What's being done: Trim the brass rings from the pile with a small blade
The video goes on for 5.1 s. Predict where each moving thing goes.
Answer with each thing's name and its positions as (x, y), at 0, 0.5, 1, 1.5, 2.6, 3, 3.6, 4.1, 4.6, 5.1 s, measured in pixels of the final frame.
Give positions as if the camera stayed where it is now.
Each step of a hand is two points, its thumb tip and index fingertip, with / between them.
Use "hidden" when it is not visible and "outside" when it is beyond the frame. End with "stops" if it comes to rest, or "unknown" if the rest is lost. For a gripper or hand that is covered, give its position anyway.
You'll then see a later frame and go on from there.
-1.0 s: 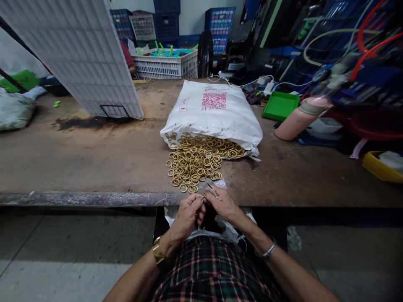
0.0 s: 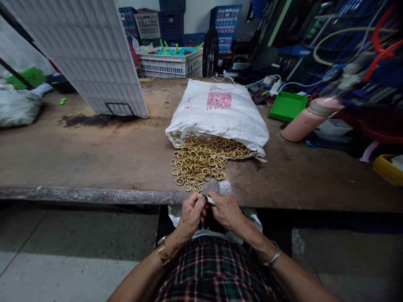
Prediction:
small blade with white handle: (210, 200) (209, 201) (206, 191) (197, 191) (216, 189) (214, 189) (208, 201) (213, 188) (204, 186) (209, 198)
brass ring: (205, 199) (204, 199) (202, 204) (184, 211) hidden hidden hidden hidden hidden hidden
brass ring: hidden hidden hidden hidden (207, 199) (205, 195) (203, 199) (207, 202) (189, 213) hidden
brass ring: (196, 188) (196, 188) (196, 188) (196, 188) (196, 188) (196, 188) (196, 188) (196, 188) (198, 193) (200, 198)
left hand: (206, 197)/(205, 205) (203, 198)/(204, 208) (200, 202)/(203, 216) (186, 198)/(188, 203) (204, 197)/(206, 198) (206, 197)/(205, 202) (202, 196)/(202, 202) (205, 202)/(206, 212) (194, 199)/(196, 198) (199, 196)/(200, 201)
right hand: (215, 205)/(209, 203) (212, 206)/(207, 205) (208, 193)/(204, 190) (199, 192)/(197, 187) (206, 196)/(207, 199) (207, 191)/(209, 202) (211, 203)/(207, 205) (214, 190)/(212, 190) (205, 188)/(205, 186) (204, 196)/(204, 198)

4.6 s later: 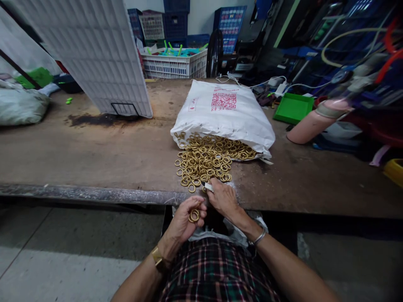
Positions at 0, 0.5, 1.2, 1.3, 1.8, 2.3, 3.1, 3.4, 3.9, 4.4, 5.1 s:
small blade with white handle: (208, 187) (215, 199) (218, 198) (213, 201) (209, 201) (210, 196) (204, 190) (208, 198) (213, 192) (213, 196) (203, 197)
brass ring: (204, 194) (206, 199) (205, 198) (206, 198) (205, 200) (207, 205) (182, 207) hidden hidden hidden hidden
brass ring: (191, 188) (191, 188) (191, 188) (191, 188) (191, 188) (191, 188) (198, 194) (201, 197) (203, 200) (201, 198) (197, 200)
left hand: (199, 200)/(201, 199) (205, 197)/(205, 202) (204, 198)/(204, 204) (203, 197)/(203, 204) (203, 197)/(203, 205) (205, 206)/(206, 215) (184, 195)/(185, 199) (196, 194)/(197, 200) (202, 199)/(202, 205) (197, 198)/(199, 205) (198, 202)/(198, 211)
right hand: (210, 189)/(210, 187) (210, 198)/(209, 199) (213, 197)/(212, 204) (214, 202)/(210, 206) (214, 205)/(209, 202) (213, 201)/(210, 198) (205, 192)/(203, 189) (204, 197)/(202, 197) (204, 193)/(208, 205) (206, 195)/(207, 202) (210, 201)/(205, 197)

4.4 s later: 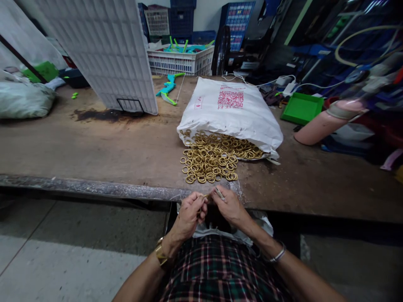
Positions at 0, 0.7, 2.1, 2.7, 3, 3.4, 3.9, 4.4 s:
small blade with white handle: (219, 194) (209, 195) (224, 188) (224, 189) (228, 188) (216, 198) (217, 187) (204, 181)
brass ring: hidden hidden (213, 192) (214, 195) (216, 193) (212, 196) (213, 198) (198, 201)
left hand: (204, 195)/(206, 202) (205, 200)/(205, 209) (212, 189)/(211, 195) (215, 194)/(214, 200) (215, 193)/(213, 200) (212, 192)/(211, 198) (210, 198)/(211, 205) (199, 191)/(203, 194)
right hand: (212, 193)/(213, 200) (216, 199)/(211, 195) (214, 188)/(217, 199) (216, 192)/(217, 196) (220, 190)/(218, 195) (221, 202)/(214, 200) (220, 189)/(216, 187) (207, 184)/(205, 181)

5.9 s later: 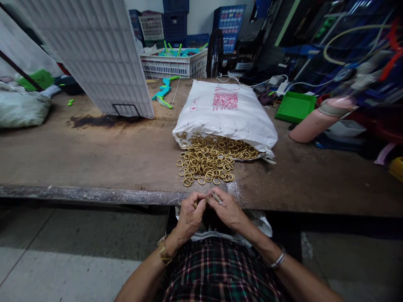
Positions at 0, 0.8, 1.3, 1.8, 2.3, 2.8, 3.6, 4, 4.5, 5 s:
small blade with white handle: (217, 197) (215, 192) (218, 194) (210, 201) (212, 198) (211, 202) (216, 199) (216, 199) (216, 198) (227, 193)
brass ring: (207, 198) (206, 198) (207, 197) (205, 200) (205, 203) (204, 203) (201, 199) (201, 195) (198, 194) (203, 217)
left hand: (207, 199)/(210, 201) (207, 198)/(206, 203) (205, 197)/(203, 204) (204, 197)/(202, 205) (204, 203)/(203, 212) (203, 203)/(202, 209) (197, 197)/(199, 202) (197, 194)/(199, 198) (195, 195)/(196, 197) (200, 214)/(202, 216)
right hand: (207, 195)/(209, 201) (206, 192)/(210, 203) (212, 195)/(212, 203) (214, 205)/(207, 204) (218, 201)/(214, 200) (214, 205)/(207, 205) (217, 201)/(212, 202) (216, 200)/(212, 201) (216, 200)/(212, 201) (221, 190)/(220, 195)

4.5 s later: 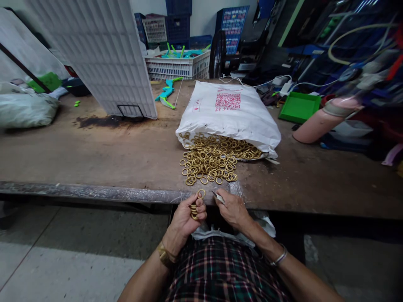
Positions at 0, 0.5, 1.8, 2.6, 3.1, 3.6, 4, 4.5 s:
small blade with white handle: (219, 197) (229, 192) hidden (221, 187) (226, 189) (213, 198) (212, 186) (203, 185)
brass ring: (201, 193) (206, 215) hidden hidden hidden hidden hidden hidden
brass ring: (219, 180) (219, 180) hidden (211, 193) (209, 193) (208, 196) (204, 195) (191, 195)
left hand: (198, 194)/(199, 196) (203, 213)/(205, 215) (210, 189)/(209, 184) (212, 194)/(211, 200) (208, 193)/(207, 197) (209, 193)/(206, 200) (202, 197)/(202, 203) (191, 191)/(193, 188)
right hand: (219, 199)/(215, 200) (224, 189)/(223, 194) unknown

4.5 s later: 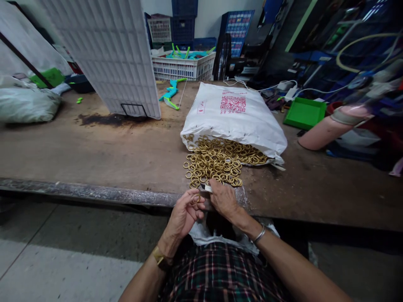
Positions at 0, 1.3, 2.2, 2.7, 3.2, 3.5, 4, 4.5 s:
small blade with white handle: (207, 189) (221, 192) (223, 193) (220, 202) (217, 204) (226, 191) (218, 179) (226, 187)
brass ring: hidden (212, 197) (213, 199) (213, 200) (213, 200) (216, 204) (207, 204) (200, 209)
left hand: (196, 196)/(198, 193) (213, 197)/(211, 203) (212, 198)/(212, 204) (211, 200)/(210, 206) (213, 200)/(209, 208) (214, 204)/(212, 212) (209, 201)/(207, 200) (204, 191)/(203, 198)
right hand: (215, 190)/(211, 188) (212, 193)/(217, 200) (214, 193)/(217, 201) (217, 202)/(215, 205) (222, 207)/(213, 203) (228, 193)/(223, 190) (219, 181)/(219, 176) (223, 187)/(220, 184)

